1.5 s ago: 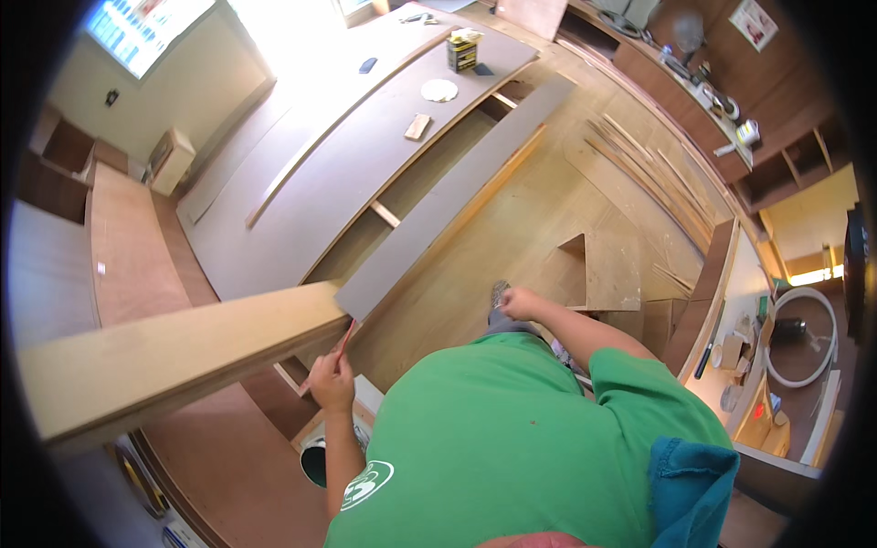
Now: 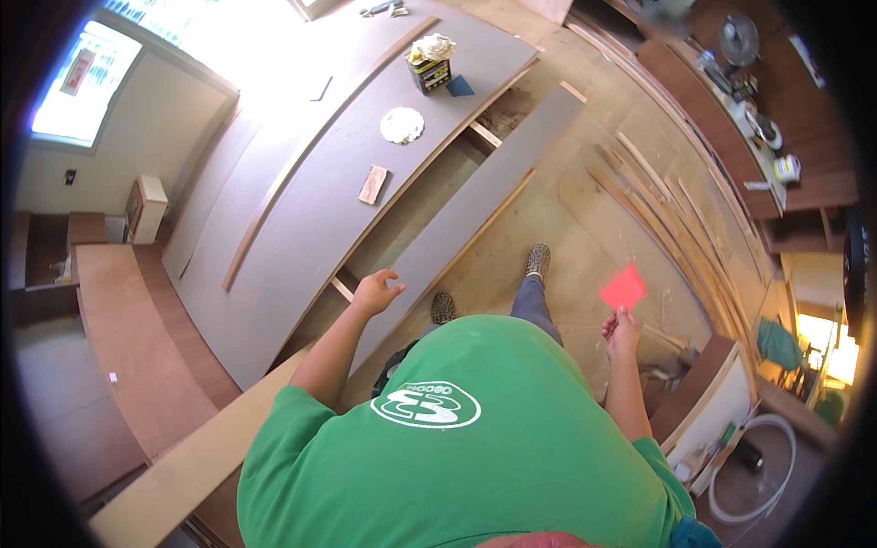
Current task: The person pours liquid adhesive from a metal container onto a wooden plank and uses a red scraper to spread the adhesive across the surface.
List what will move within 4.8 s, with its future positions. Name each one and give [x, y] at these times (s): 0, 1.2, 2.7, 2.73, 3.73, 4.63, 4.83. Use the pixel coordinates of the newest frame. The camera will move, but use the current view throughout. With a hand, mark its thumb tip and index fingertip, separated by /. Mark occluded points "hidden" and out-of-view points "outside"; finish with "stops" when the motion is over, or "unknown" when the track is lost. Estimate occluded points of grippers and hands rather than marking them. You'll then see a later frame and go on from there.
red plastic scraper: [623, 289] [573, 209] [581, 196] [581, 195] [571, 194] [565, 186] [569, 184]
round white cloth pad: [401, 126] [401, 126] [401, 126] [401, 126] [460, 114] [539, 139] [542, 148]
long gray laminate plank: [463, 212] [484, 227] stops
left hand: [401, 284]/[394, 280] [475, 191]/[468, 194] [424, 137]/[410, 136] [422, 139]/[407, 138] [444, 136]/[447, 129] [547, 171]/[546, 167] [555, 168]/[550, 166]
right hand: [623, 305]/[614, 311] [589, 206]/[593, 210] [593, 191]/[598, 196] [593, 190]/[598, 195] [583, 190]/[589, 195] [566, 172]/[572, 178] [567, 173]/[573, 180]

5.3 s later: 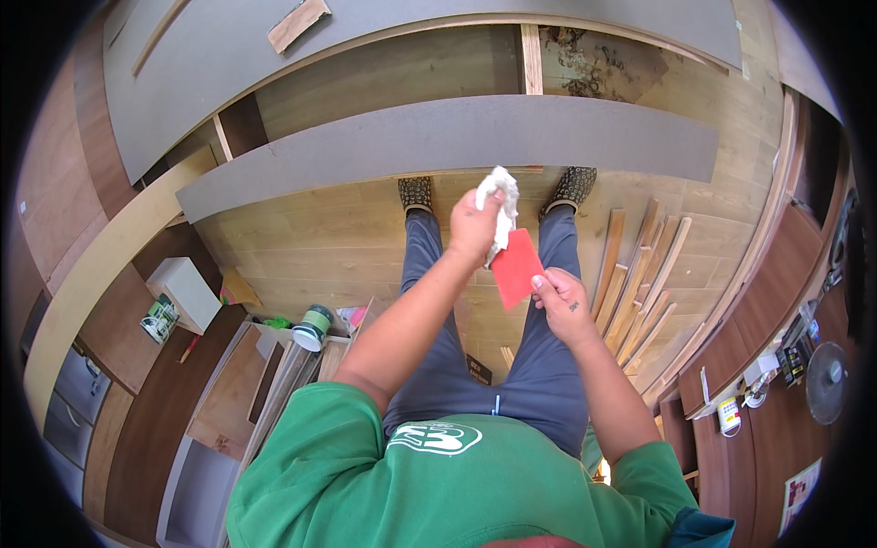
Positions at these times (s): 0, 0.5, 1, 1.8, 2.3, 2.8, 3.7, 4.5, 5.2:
red plastic scraper: [517, 269] [544, 253] [590, 205] [506, 222] [517, 226] [529, 283] [529, 274] [548, 304] [569, 292]
round white cloth pad: [499, 205] [522, 231] [513, 274] [490, 234] [498, 241] [529, 239] [521, 242] outside outside
left hand: [500, 192]/[503, 195] [534, 238]/[535, 215] [523, 261]/[523, 253] [494, 231]/[496, 217] [501, 239]/[506, 227] [515, 259]/[525, 253] [528, 262]/[532, 254] outside unknown
right hand: [538, 276]/[535, 292] [532, 262]/[529, 276] [592, 216]/[589, 231] [518, 270]/[529, 269] [542, 237]/[543, 240] [535, 253]/[544, 254] [536, 262]/[535, 272] [565, 306]/[565, 308] [577, 300]/[579, 308]

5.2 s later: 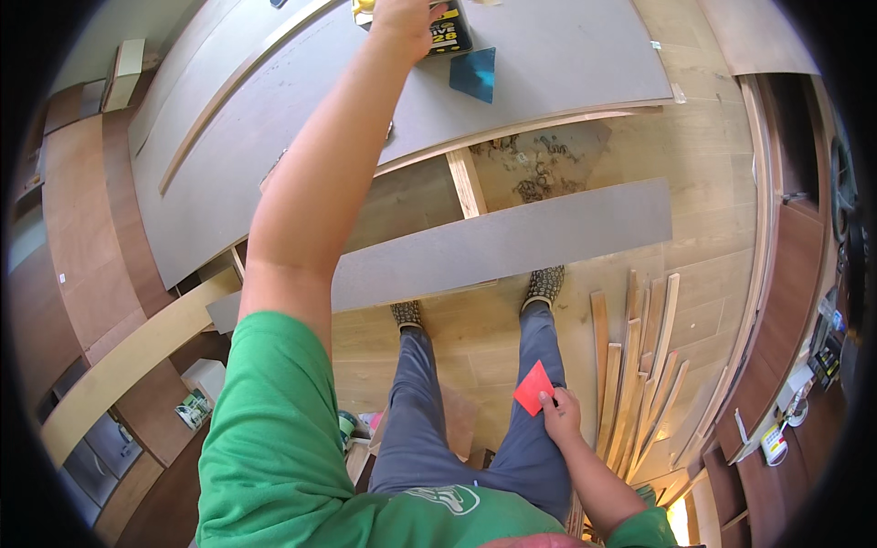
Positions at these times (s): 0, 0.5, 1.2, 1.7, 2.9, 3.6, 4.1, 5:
red plastic scraper: [534, 388] [534, 389] [539, 386] [569, 361] [410, 286] [492, 344] [522, 394] [535, 385]
stained off-white cloth pad: [484, 27] [521, 46] [547, 77] stops
metal adhesive can: [441, 29] [441, 29] [432, 35] [413, 104] [386, 389] [372, 347] [468, 315] [606, 268]
left hand: outside [516, 44]/[513, 48] [425, 8]/outside [351, 105]/[393, 54] [365, 441]/[317, 419] [382, 378]/[318, 339] [437, 343]/[443, 270] [559, 287]/[592, 206]
right hand: [542, 394]/[547, 401] [542, 396]/[549, 402] [546, 392]/[552, 398] [582, 365]/[585, 360] [444, 274]/[430, 297] [493, 344]/[498, 337] [526, 399]/[529, 388] [537, 386]/[543, 380]

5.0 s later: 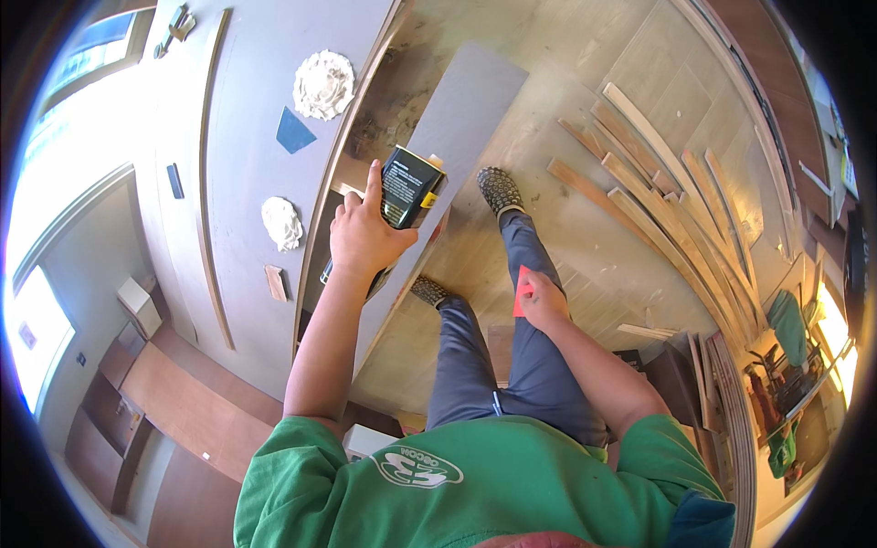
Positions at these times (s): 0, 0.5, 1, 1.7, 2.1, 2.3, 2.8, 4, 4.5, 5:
red plastic scraper: [522, 292] [517, 288] [517, 287] [518, 290] [518, 295] [519, 296] [523, 274] [490, 267] [488, 266] [445, 260]
metal adhesive can: [401, 199] [412, 174] [416, 173] [402, 208] [390, 229] [385, 242] [374, 281] [363, 310] [366, 314] [370, 319]
left hand: [405, 233]/[373, 162] [411, 211]/[377, 134] [413, 210]/[378, 132] [402, 247]/[362, 172] [392, 268]/[351, 199] [387, 282]/[345, 216] [377, 319]/[337, 267] [372, 341]/[335, 300] [373, 348]/[338, 308] [371, 353]/[339, 328]
right hand: [526, 292]/[526, 284] [520, 289]/[521, 280] [518, 289]/[520, 279] [521, 291]/[523, 283] [521, 294]/[521, 284] [522, 296]/[521, 286] [527, 278]/[526, 265] [491, 262]/[489, 255] [489, 263]/[486, 254] [445, 253]/[443, 248]

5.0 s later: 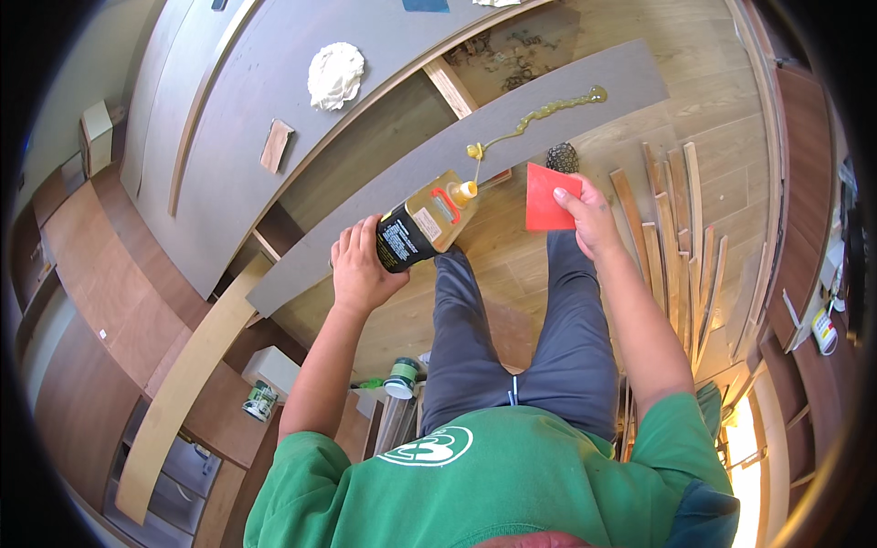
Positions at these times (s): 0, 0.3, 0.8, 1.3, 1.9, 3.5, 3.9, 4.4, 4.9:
red plastic scraper: [551, 197] [525, 190] [528, 188] [562, 167] [610, 169] [630, 197] [636, 194] [641, 167] [642, 110]
metal adhesive can: [423, 222] [427, 228] [431, 221] [380, 125] [348, 37] hidden hidden hidden hidden
long gray laminate plank: [436, 162] [436, 162] [436, 162] [436, 162] [436, 162] [469, 147] [469, 149] stops
left hand: [399, 266]/[378, 216] [399, 269]/[379, 221] [400, 260]/[379, 214] [391, 171]/[350, 145] [375, 39]/[328, 46] [425, 163]/[417, 143] unknown
right hand: [558, 190]/[553, 185] [527, 174]/[523, 168] [532, 171]/[522, 159] [579, 163]/[568, 141] [627, 165]/[619, 157] [642, 191]/[634, 185] [646, 189]/[640, 183] [648, 175]/[642, 166] [655, 132]/[641, 114]

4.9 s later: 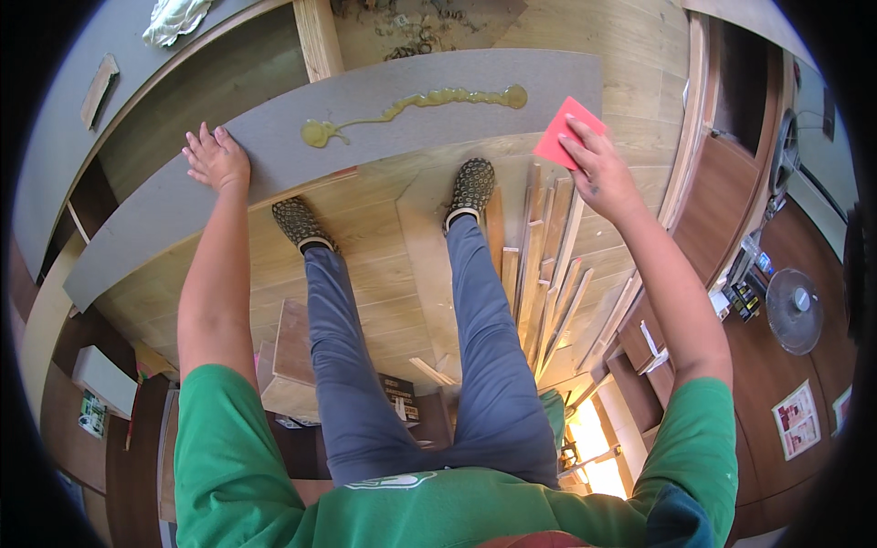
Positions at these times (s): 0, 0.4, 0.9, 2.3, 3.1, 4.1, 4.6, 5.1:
red plastic scraper: [570, 134] [572, 110] [562, 115] [604, 104] [617, 78] [576, 100] [622, 128] [560, 112]
right hand: [576, 165]/[566, 138] [584, 112]/[588, 86] [567, 106]/[572, 105] [609, 99]/[612, 97] [622, 70]/[630, 70] [588, 95]/[590, 96] [628, 119]/[627, 116] [571, 105]/[569, 103]

